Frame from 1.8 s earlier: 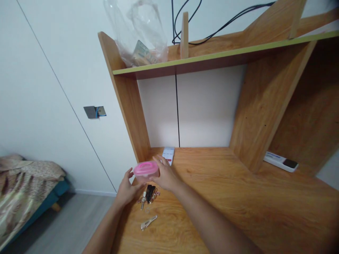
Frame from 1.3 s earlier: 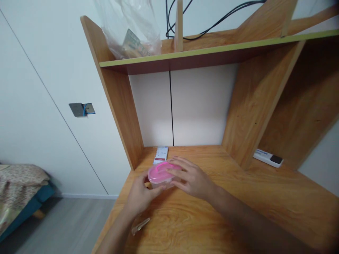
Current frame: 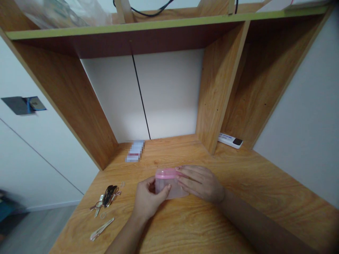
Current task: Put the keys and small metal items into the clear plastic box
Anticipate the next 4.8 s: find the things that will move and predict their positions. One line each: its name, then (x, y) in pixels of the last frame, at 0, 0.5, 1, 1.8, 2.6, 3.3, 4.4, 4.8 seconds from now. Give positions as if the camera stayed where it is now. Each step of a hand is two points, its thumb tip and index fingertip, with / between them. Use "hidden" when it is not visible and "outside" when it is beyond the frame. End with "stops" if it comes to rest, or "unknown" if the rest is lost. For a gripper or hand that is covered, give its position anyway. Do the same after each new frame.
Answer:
clear plastic box with hinged lid: (171, 183) (173, 183) (178, 189) (179, 185) (174, 182) (173, 182) (173, 180) (173, 180)
pink oval insert tray: (168, 174) (169, 175) (178, 182) (178, 182) (172, 179) (172, 178) (209, 170) (221, 176)
left hand: (170, 186)/(170, 181) (172, 189)/(171, 181) (176, 199)/(175, 184) (175, 199)/(171, 177) (167, 193)/(163, 174) (169, 193)/(165, 176) (165, 193)/(163, 173) (166, 193)/(163, 173)
right hand: (183, 186)/(178, 179) (182, 186)/(177, 178) (190, 176)/(184, 171) (185, 161)/(182, 153) (172, 168)/(169, 166) (171, 167)/(171, 167) (200, 172)/(198, 168) (181, 191)/(178, 172)

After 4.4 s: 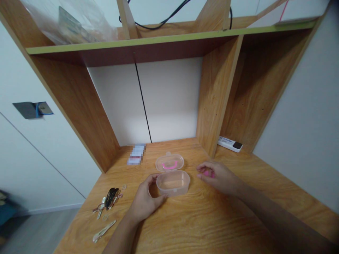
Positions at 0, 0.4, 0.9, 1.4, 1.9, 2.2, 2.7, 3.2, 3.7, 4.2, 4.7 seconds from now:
pink oval insert tray: (209, 173) (220, 179) stops
black hair clips: (111, 198) (111, 198) (111, 198) (114, 193) (113, 187) (122, 179) (170, 180) (171, 184) (167, 184) stops
left hand: (166, 195)/(164, 176) (167, 195)/(164, 176) (109, 188)/(104, 192) (116, 191)/(107, 203) (112, 188)/(106, 198) (122, 176)/(122, 182) (170, 178)/(171, 182) (175, 177)/(173, 176) (115, 182)/(113, 184) (107, 207)/(106, 202) (102, 213)/(103, 207)
right hand: (200, 175)/(198, 171) (181, 194)/(178, 175) stops

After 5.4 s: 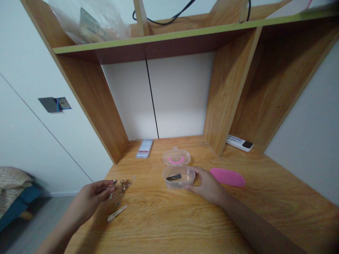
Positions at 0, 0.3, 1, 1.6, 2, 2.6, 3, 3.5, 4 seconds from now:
bunch of rose-gold metal clips: (123, 188) (123, 188) (122, 187) (121, 184) (123, 187) (124, 188) (124, 186) (172, 164) (185, 177)
long silver hair clip: (113, 185) (113, 191) (113, 194) stops
left hand: (118, 187)/(117, 187) (119, 187)/(119, 188) (122, 184)/(120, 189) (119, 176)/(119, 178) (125, 183)/(123, 188) (126, 185)/(123, 190) (124, 190)/(123, 196) (174, 169)/(173, 169) (183, 177)/(181, 177)

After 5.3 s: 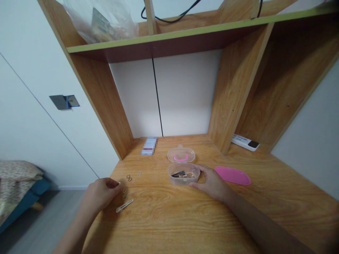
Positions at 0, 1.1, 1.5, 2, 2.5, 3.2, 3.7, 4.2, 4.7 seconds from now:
long silver hair clip: (124, 206) (124, 206) (124, 206) (130, 205) (143, 201) (147, 193) (150, 192) (149, 188) (159, 178)
long silver hair clip: (119, 185) (128, 211) (127, 212) (130, 208) (139, 200) (148, 196) (151, 195) (149, 191) (162, 181)
left hand: (122, 186)/(117, 188) (128, 206)/(124, 211) (126, 213)/(119, 218) (130, 208)/(134, 206) (134, 192)/(141, 184) (146, 197)/(141, 206) (149, 197)/(148, 202) (142, 195)/(146, 197) (164, 181)/(160, 173)

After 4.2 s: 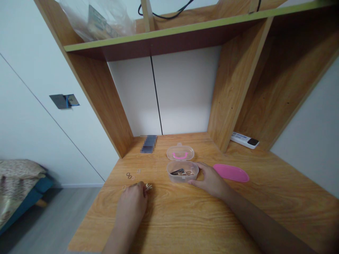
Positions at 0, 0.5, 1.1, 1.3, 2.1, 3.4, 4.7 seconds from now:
long silver hair clip: (148, 186) (157, 176) (184, 172) stops
long silver hair clip: (148, 188) (161, 178) (186, 173) stops
left hand: (141, 192)/(145, 194) (162, 178)/(159, 170) (182, 170)/(182, 171) (178, 156)/(177, 158) (160, 149)/(152, 144) (127, 173)/(127, 175) (128, 174)/(129, 176)

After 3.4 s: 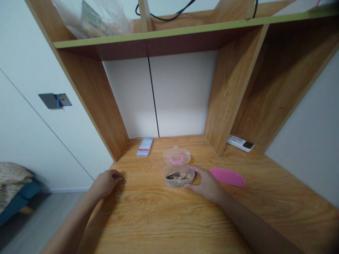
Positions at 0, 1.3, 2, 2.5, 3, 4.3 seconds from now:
left hand: (121, 178)/(121, 180) (122, 179)/(123, 182) (115, 185)/(116, 187) (121, 181)/(123, 181) (120, 181)/(119, 185) (178, 173)/(181, 176)

